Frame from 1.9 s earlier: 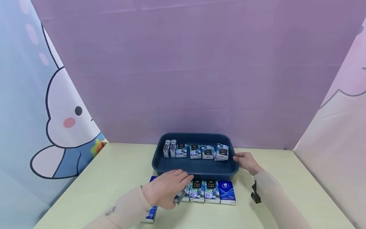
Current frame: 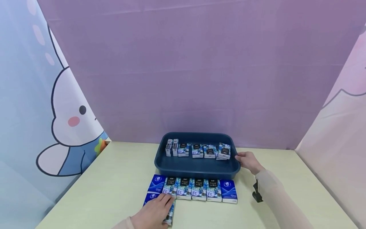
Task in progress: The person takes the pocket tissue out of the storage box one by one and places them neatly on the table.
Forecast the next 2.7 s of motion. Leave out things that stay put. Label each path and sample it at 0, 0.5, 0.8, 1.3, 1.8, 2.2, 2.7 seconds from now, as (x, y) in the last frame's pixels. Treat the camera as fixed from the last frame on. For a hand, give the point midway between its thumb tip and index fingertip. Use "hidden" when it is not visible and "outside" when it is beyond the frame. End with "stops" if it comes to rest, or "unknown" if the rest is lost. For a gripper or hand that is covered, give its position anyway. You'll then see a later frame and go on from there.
left hand: (173, 214) (173, 213) (172, 212) (172, 212) (174, 212) (187, 191) unknown

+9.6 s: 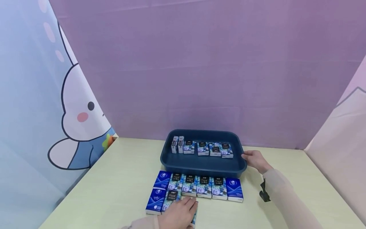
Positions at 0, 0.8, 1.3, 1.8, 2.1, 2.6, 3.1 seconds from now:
blue floral tissue pack: (192, 214) (189, 209) (190, 207) stops
left hand: (197, 218) (193, 212) (193, 211) (194, 211) (193, 208) (211, 167) unknown

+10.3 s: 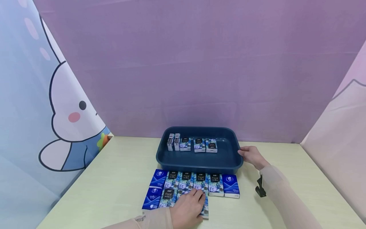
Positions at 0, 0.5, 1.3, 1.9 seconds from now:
left hand: (205, 208) (204, 208) (210, 155) unknown

